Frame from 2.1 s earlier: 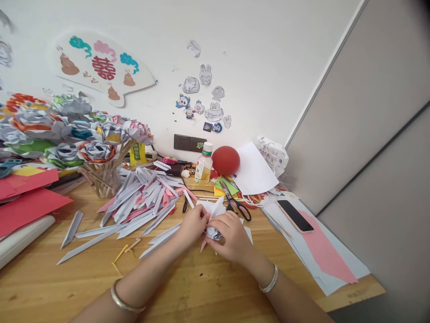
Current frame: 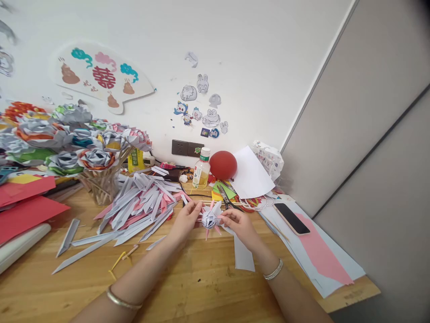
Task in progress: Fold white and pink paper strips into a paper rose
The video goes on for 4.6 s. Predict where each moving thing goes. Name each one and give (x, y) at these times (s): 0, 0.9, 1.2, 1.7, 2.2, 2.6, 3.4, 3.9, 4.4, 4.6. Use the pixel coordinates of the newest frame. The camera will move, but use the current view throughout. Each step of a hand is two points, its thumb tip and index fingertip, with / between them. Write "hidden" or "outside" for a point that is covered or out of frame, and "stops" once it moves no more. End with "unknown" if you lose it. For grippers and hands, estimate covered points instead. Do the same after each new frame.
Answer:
white and pink paper rose: (210, 218) (217, 218) (217, 218) (219, 226) (219, 227) (219, 229) (220, 239) (219, 242) stops
left hand: (206, 202)/(205, 209) (214, 216)/(215, 212) (212, 215)/(215, 211) (215, 222)/(221, 218) (218, 221)/(218, 220) (218, 222)/(218, 223) (221, 228)/(217, 228) (221, 231)/(216, 232) (217, 232)/(212, 234) (217, 232)/(213, 234)
right hand: (222, 217)/(220, 217) (223, 215)/(223, 215) (224, 216)/(223, 215) (223, 218)/(221, 214) (221, 218)/(220, 219) (218, 223)/(220, 224) (218, 228)/(220, 225) (217, 229)/(220, 228) (216, 230)/(220, 230) (218, 230)/(221, 232)

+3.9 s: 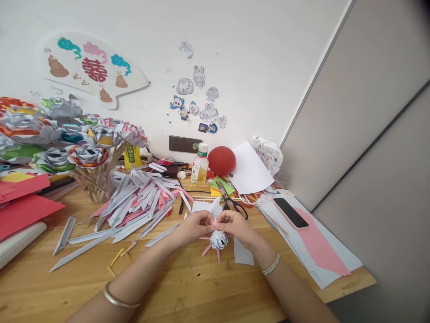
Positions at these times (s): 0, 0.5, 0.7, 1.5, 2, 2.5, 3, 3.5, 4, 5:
white and pink paper rose: (218, 238) (218, 238) (217, 237) (216, 238) (214, 237) (215, 241) (214, 240) (213, 240) (211, 237) (209, 232)
left hand: (219, 227)/(215, 228) (216, 227)/(211, 229) (215, 228)/(212, 230) (219, 227)/(218, 228) (217, 220)/(209, 229) (216, 223)/(210, 233) (214, 222)/(208, 231) (213, 221)/(208, 231) (211, 218)/(206, 227) (210, 215)/(205, 223)
right hand: (215, 224)/(218, 223) (215, 225)/(219, 226) (216, 226)/(219, 227) (217, 228)/(219, 229) (216, 227)/(214, 229) (216, 229)/(214, 230) (215, 228)/(214, 232) (214, 228)/(214, 235) (216, 233)/(209, 232) (214, 230)/(207, 227)

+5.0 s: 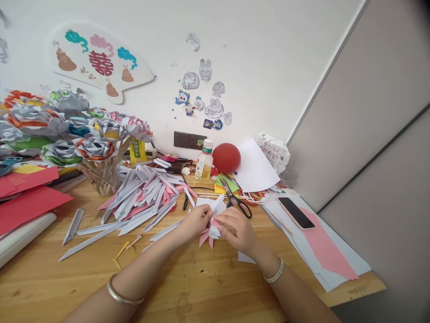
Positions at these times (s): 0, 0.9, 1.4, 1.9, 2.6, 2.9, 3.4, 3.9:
white and pink paper rose: (213, 229) (220, 221) (222, 220) (224, 217) (223, 236) stops
left hand: (213, 212)/(209, 219) (224, 212)/(221, 215) (221, 216)/(222, 214) (223, 218)/(223, 221) (226, 224)/(219, 225) (223, 227)/(215, 226) (222, 227)/(218, 228) (219, 228)/(216, 229)
right hand: (218, 227)/(211, 224) (226, 212)/(226, 211) (224, 213)/(226, 214) (225, 219)/(224, 221) (220, 220)/(223, 222) (219, 222)/(224, 224) stops

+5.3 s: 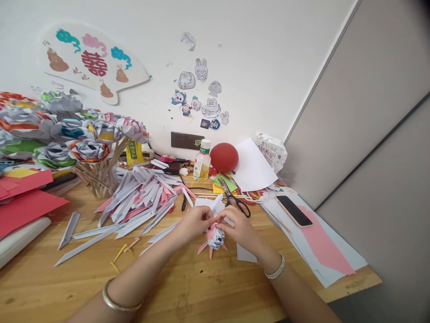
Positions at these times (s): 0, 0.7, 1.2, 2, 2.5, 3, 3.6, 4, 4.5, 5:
white and pink paper rose: (215, 236) (215, 237) (216, 239) (215, 234) (215, 236) (214, 232) (213, 229) (213, 230) (212, 226) (212, 225)
left hand: (219, 220)/(212, 226) (218, 223)/(213, 225) (218, 222)/(213, 225) (215, 222)/(216, 228) (219, 222)/(213, 230) (219, 217)/(212, 224) (215, 212)/(211, 220) (216, 211)/(211, 219) (213, 210)/(209, 217) (213, 208)/(208, 216)
right hand: (216, 223)/(216, 224) (217, 225)/(215, 224) (217, 228)/(215, 234) (219, 221)/(220, 225) (219, 222)/(220, 229) (219, 221)/(214, 225) (219, 222)/(213, 220) (219, 227)/(213, 225) (216, 224)/(211, 223) (217, 227)/(210, 222)

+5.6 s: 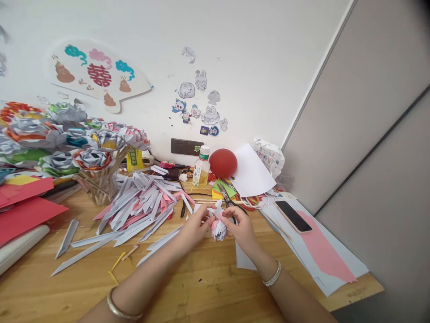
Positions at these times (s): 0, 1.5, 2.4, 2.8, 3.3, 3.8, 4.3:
white and pink paper rose: (218, 226) (215, 240) (212, 240) (212, 241) (212, 239) (214, 238) (215, 236)
left hand: (216, 217)/(218, 211) (215, 229)/(210, 234) (217, 224)/(211, 226) (213, 224)/(210, 226) (213, 225)/(211, 232) (214, 220)/(212, 229) (213, 224)/(214, 227)
right hand: (223, 216)/(223, 215) (218, 229)/(220, 231) (214, 229)/(214, 230) (215, 228)/(213, 229) (215, 228)/(214, 229) (218, 231)/(212, 235) (218, 223)/(218, 227)

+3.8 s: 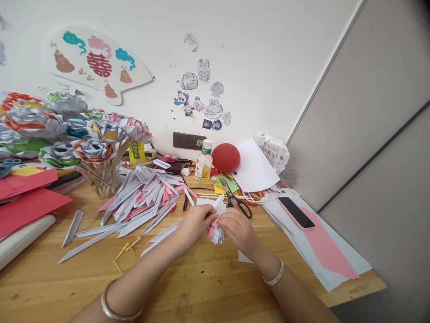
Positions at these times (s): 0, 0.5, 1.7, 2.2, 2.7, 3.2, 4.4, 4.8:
white and pink paper rose: (216, 231) (217, 230) (217, 237) (215, 230) (217, 231) (215, 229) (220, 217) (222, 215)
left hand: (216, 214)/(214, 223) (216, 218)/(216, 221) (218, 225)/(212, 233) (220, 218)/(215, 220) (220, 212)/(214, 220) (215, 209)/(212, 216) (217, 206)/(219, 206) (223, 214)/(226, 210)
right hand: (221, 225)/(214, 229) (220, 218)/(220, 221) (219, 225)/(219, 229) (221, 219)/(218, 224) (222, 218)/(216, 222) (221, 223)/(212, 218) (226, 211)/(225, 208) (226, 212)/(223, 210)

